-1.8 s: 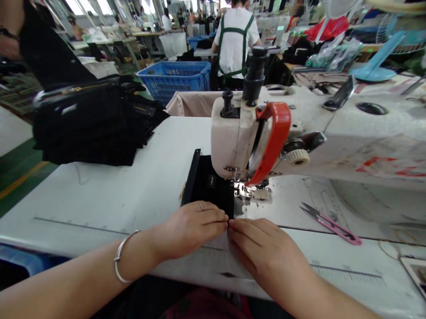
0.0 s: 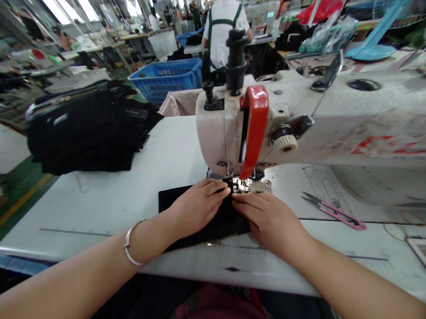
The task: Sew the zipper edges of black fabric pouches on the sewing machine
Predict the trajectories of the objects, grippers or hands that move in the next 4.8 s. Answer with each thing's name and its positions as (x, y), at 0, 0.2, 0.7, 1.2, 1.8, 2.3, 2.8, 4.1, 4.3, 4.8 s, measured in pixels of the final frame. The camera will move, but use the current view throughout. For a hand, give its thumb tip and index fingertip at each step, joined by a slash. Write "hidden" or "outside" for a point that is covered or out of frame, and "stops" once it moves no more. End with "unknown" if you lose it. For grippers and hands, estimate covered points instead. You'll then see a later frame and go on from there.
black zippered fabric pouch: (200, 215) (199, 204) (197, 201) (197, 189) (197, 189) (197, 181) (195, 164) (195, 170) stops
left hand: (221, 200)/(232, 192) (228, 212)/(234, 200) (225, 232)/(237, 220) (225, 210)/(231, 205) (225, 210)/(232, 199) (225, 205)/(232, 200) (222, 193)/(228, 191) (227, 189)/(230, 190) stops
right hand: (250, 212)/(232, 205) (251, 210)/(232, 203) (247, 214)/(232, 211) (253, 202)/(241, 199) (252, 207)/(241, 208) (242, 209)/(234, 202) (251, 199)/(245, 197) (243, 196)/(234, 192) stops

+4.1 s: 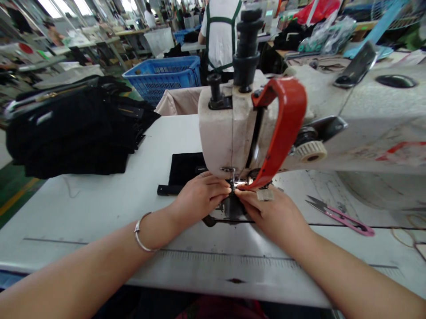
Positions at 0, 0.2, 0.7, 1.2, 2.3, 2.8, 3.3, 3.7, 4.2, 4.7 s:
black zippered fabric pouch: (194, 172) (193, 171) (193, 170) (186, 173) outside hidden hidden hidden hidden hidden
black zippered fabric pouch: hidden hidden hidden hidden hidden (48, 111) outside (179, 249) outside outside
left hand: (228, 193)/(232, 193) (228, 191)/(231, 191) (227, 191)/(232, 191) (224, 189)/(229, 190) outside (82, 141)/(73, 129) outside outside/(201, 279) outside/(204, 264) (191, 304)/(193, 264)

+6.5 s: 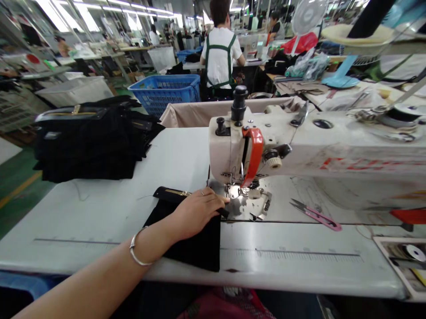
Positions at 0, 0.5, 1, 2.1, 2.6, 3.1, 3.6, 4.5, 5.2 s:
black zippered fabric pouch: (188, 230) (189, 234) (199, 207) stops
left hand: (220, 210)/(227, 212) (218, 196)/(220, 193) (225, 175)/(228, 173) (218, 206)/(234, 200) (218, 205)/(233, 200) (218, 204)/(232, 201) (218, 204)/(232, 200) (216, 206)/(231, 202) (215, 220)/(229, 207)

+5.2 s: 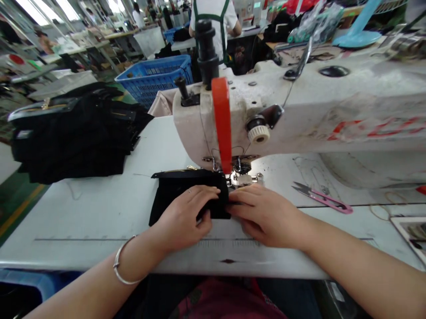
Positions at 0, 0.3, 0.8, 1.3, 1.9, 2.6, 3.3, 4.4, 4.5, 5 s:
black zippered fabric pouch: (191, 196) (190, 196) (191, 195) (190, 189) (192, 186) (190, 186) (186, 184) stops
pink thread snips: (324, 198) (324, 198) (324, 198) (324, 198) (324, 198) (324, 198) (313, 193) hidden hidden hidden
left hand: (209, 210)/(223, 196) (206, 202)/(224, 192) (216, 207)/(230, 195) (219, 202)/(229, 194) (218, 203)/(228, 196) (218, 197)/(224, 195) (216, 191)/(219, 190) (217, 191)/(223, 190) (218, 192)/(223, 190) (220, 194)/(224, 192)
right hand: (243, 218)/(229, 214) (240, 224)/(227, 219) (239, 225)/(234, 224) (237, 223)/(224, 218) (240, 221)/(226, 217) (233, 211)/(229, 205) (288, 192)/(287, 184) (239, 194)/(234, 193) stops

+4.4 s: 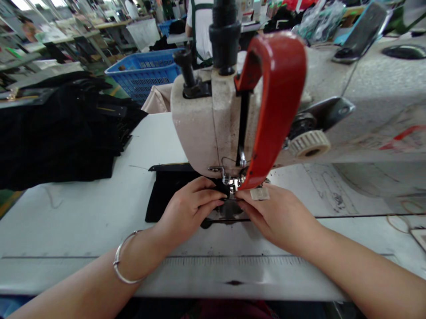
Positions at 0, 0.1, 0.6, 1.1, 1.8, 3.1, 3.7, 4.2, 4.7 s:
black zippered fabric pouch: (184, 191) (184, 190) (184, 190) (186, 193) (187, 191) (188, 185) (188, 183) (184, 170) (179, 166)
left hand: (220, 200)/(226, 197) (220, 200)/(226, 198) (223, 203)/(227, 200) (212, 198)/(213, 194) (221, 203)/(229, 197) (223, 206)/(229, 204) (219, 208)/(228, 204) (218, 186)/(224, 188) (208, 181)/(218, 176)
right hand: (244, 202)/(238, 201) (244, 202)/(238, 201) (248, 202)/(240, 202) (247, 217)/(240, 209) (234, 219)/(229, 219) (243, 223)/(234, 217) (243, 218)/(229, 207) (241, 206)/(230, 193) (240, 207)/(229, 196)

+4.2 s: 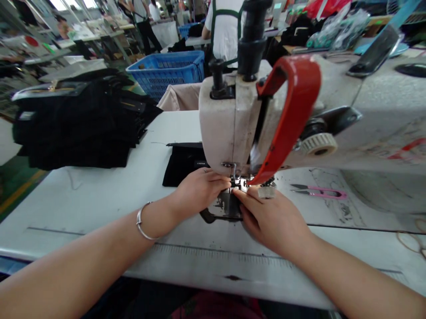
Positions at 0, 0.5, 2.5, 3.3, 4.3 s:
black zippered fabric pouch: (193, 166) (189, 162) (213, 219) (208, 219) (209, 218)
left hand: (224, 185)/(230, 187) (215, 179)/(225, 175) unknown
right hand: (245, 206)/(235, 192) (244, 207)/(234, 195) (239, 219)/(237, 222) (240, 274)/(239, 274) (249, 289)/(237, 280)

